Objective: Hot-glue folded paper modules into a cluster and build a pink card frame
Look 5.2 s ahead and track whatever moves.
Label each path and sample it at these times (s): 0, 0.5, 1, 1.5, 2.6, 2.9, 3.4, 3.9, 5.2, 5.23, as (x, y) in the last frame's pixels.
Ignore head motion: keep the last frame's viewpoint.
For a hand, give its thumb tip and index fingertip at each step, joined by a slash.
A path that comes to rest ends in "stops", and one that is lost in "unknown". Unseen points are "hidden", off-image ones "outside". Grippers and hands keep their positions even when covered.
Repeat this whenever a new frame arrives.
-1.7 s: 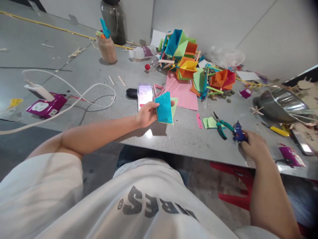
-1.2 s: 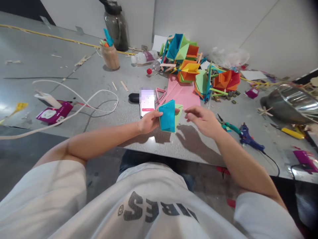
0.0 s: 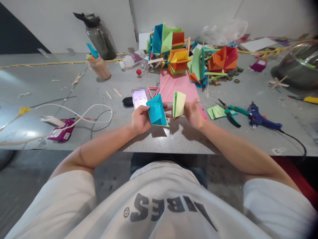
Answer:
stack of blue and green folded paper modules: (157, 111) (157, 111) (159, 111) (159, 107) (159, 109) (159, 111) (156, 107) (157, 108) (164, 108) (164, 108)
light green folded paper module: (179, 104) (172, 106) (173, 104) (174, 103) (166, 111) (166, 112) (165, 105) (158, 104) (167, 110) (167, 110)
left hand: (149, 105)/(163, 102) (150, 106)/(160, 101) (154, 106)/(164, 104) (165, 111)/(163, 95) (165, 126)/(165, 103) (165, 129)/(167, 102) (154, 110)/(162, 102) (155, 107)/(166, 105) (164, 110)/(156, 109) (164, 111)/(156, 109)
right hand: (186, 99)/(173, 110) (170, 107)/(176, 107) (170, 109)/(176, 108) (170, 115)/(179, 107) (164, 128)/(163, 110) (164, 128)/(161, 112) (179, 120)/(170, 99) (167, 128)/(160, 106) (167, 112)/(172, 111) (167, 112)/(172, 111)

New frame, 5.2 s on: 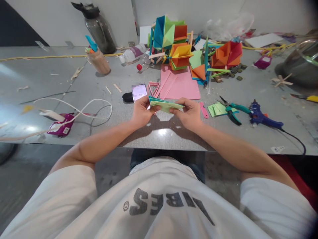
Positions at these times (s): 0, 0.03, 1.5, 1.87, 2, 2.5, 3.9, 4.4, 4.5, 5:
stack of blue and green folded paper modules: (164, 104) (164, 104) (165, 109) (164, 102) (163, 104) (155, 104) (156, 107) (155, 116) (153, 115) (150, 108)
light green folded paper module: (167, 106) (167, 106) (166, 110) (166, 103) (164, 104) (155, 103) (156, 107) hidden hidden hidden
blue folded paper module: hidden hidden hidden hidden hidden hidden (222, 87) (162, 107) (159, 108) (155, 103)
light green folded paper module: (217, 110) (217, 110) (217, 110) (217, 110) (217, 110) (214, 107) (193, 107) (193, 107) (193, 107) (191, 104)
left hand: (164, 107)/(156, 105) (165, 107)/(156, 105) (162, 111)/(156, 104) (166, 108)/(154, 108) (166, 109)/(158, 107) (161, 106)/(157, 101) (160, 109)/(164, 102) (155, 95)/(167, 105) (159, 101)/(166, 104) (157, 102)/(161, 98)
right hand: (167, 109)/(172, 108) (167, 108)/(172, 108) (169, 113)/(172, 113) (166, 112)/(171, 113) (162, 115)/(169, 116) (205, 110)/(214, 105) (235, 92)/(236, 91) (163, 125)/(165, 123) (165, 124)/(165, 123) (192, 111)/(193, 100)

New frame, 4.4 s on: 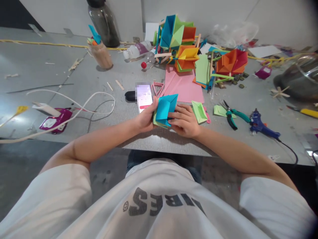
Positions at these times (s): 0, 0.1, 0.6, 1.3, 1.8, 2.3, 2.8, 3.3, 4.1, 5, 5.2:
stack of blue and green folded paper modules: (159, 118) (158, 116) (154, 109) (154, 107) (157, 111) (163, 116) (166, 114) (170, 112) (174, 112) (173, 110) (173, 109)
light green folded paper module: hidden hidden hidden hidden hidden (161, 114) (166, 114) (171, 112) (176, 111) (173, 109) (173, 107)
blue folded paper module: (166, 109) (164, 109) (160, 104) (159, 103) (162, 108) (172, 112) (178, 107) (169, 100) (165, 104) (163, 103) (162, 102)
light green folded paper module: (199, 112) (199, 112) (194, 108) (210, 116) (212, 111) (221, 116) stops
left hand: (162, 97)/(171, 107) (166, 103)/(170, 107) (161, 103)/(166, 100) (160, 103)/(165, 97) (165, 100)/(166, 102) (172, 111)/(173, 110) (171, 107)/(172, 110) (169, 107)/(172, 111) (173, 112)/(173, 115) (171, 115)/(169, 113) (169, 116)/(167, 113)
right hand: (166, 127)/(167, 125) (168, 126)/(168, 125) (194, 114)/(196, 104) (216, 121)/(214, 123) (213, 117)/(214, 118) (171, 109)/(179, 109) (174, 107)/(182, 107) (169, 113)/(174, 114) (177, 115)/(171, 112) (177, 119)/(177, 109) (184, 114)/(182, 109)

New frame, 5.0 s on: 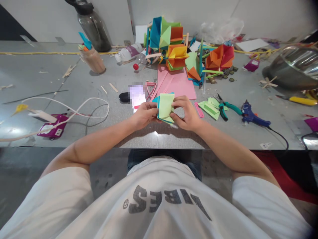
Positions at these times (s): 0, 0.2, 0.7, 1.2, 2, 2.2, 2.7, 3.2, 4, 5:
blue hot glue gun: (250, 116) (250, 116) (250, 116) (251, 109) (185, 105) (188, 109) (187, 112) (191, 108) (188, 112) (193, 107)
left hand: (164, 112)/(163, 111) (163, 113)/(161, 111) (162, 112)/(159, 112) (163, 111)/(158, 112) (163, 104)/(157, 110) (163, 104)/(156, 111) (165, 107)/(158, 113) (165, 110)/(158, 114) (165, 105)/(157, 111) (164, 109)/(159, 112)
right hand: (170, 116)/(170, 106) (177, 111)/(174, 106) (251, 116)/(261, 107) (253, 116)/(254, 111) (188, 117)/(182, 114) (191, 118)/(185, 116) (186, 120)/(189, 120) (188, 116)/(191, 115) (187, 120)/(188, 118) (189, 117)/(195, 114)

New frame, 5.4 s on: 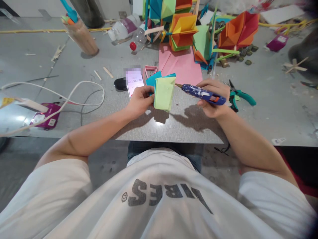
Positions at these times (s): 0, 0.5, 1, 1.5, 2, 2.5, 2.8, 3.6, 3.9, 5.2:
blue hot glue gun: (203, 94) (203, 98) (203, 98) (207, 95) (203, 98) (198, 104) (195, 107) (190, 110) (193, 108) (265, 94)
stack of blue and green folded paper modules: (163, 93) (168, 100) (168, 101) (166, 97) (164, 93) (161, 89) (159, 85) (163, 89) (161, 86) (156, 90)
light green folded paper module: (164, 93) (168, 102) (168, 102) (167, 98) (164, 94) (161, 89) (159, 85) (163, 89) (161, 86) (156, 90)
blue folded paper module: (153, 80) (157, 83) (158, 83) (157, 80) (154, 78) (153, 73) (152, 76) (151, 84) (148, 82) hidden
left hand: (165, 93)/(158, 97) (164, 100)/(159, 101) (167, 102)/(161, 101) (166, 98)/(160, 100) (164, 96)/(160, 96) (160, 90)/(155, 91) (159, 87)/(156, 90) (163, 91)/(160, 95) (159, 86)/(157, 91) (153, 85)/(164, 89)
right hand: (195, 107)/(194, 98) (195, 109)/(196, 104) (194, 109)/(196, 104) (198, 112)/(199, 101) (195, 110)/(199, 103) (191, 114)/(201, 108) (190, 118)/(187, 109) (184, 120)/(190, 114) (186, 119)/(194, 112) (267, 103)/(268, 88)

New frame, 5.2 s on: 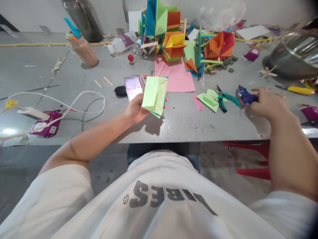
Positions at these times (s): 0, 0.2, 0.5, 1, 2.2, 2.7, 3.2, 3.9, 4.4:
blue hot glue gun: (247, 96) (253, 101) stops
stack of blue and green folded paper modules: (155, 96) (150, 99) (151, 102) hidden (153, 89) (154, 89) (156, 90) (158, 90) (157, 98)
light green folded paper module: (155, 95) (150, 98) (151, 101) hidden (158, 93) (159, 91) (160, 92) (161, 92) hidden
blue folded paper module: hidden (165, 94) (166, 95) (174, 100) (171, 90) (168, 91) (166, 91) (164, 94) (161, 96)
left hand: (152, 91)/(161, 94) (145, 89)/(163, 95) (145, 91)/(163, 96) unknown
right hand: (250, 103)/(250, 91) (258, 109)/(256, 102) (216, 91)/(218, 89) (169, 97)/(178, 86) (166, 102)/(175, 94) (161, 104)/(171, 95) (159, 106)/(167, 97) (157, 107)/(162, 95) (163, 103)/(160, 100)

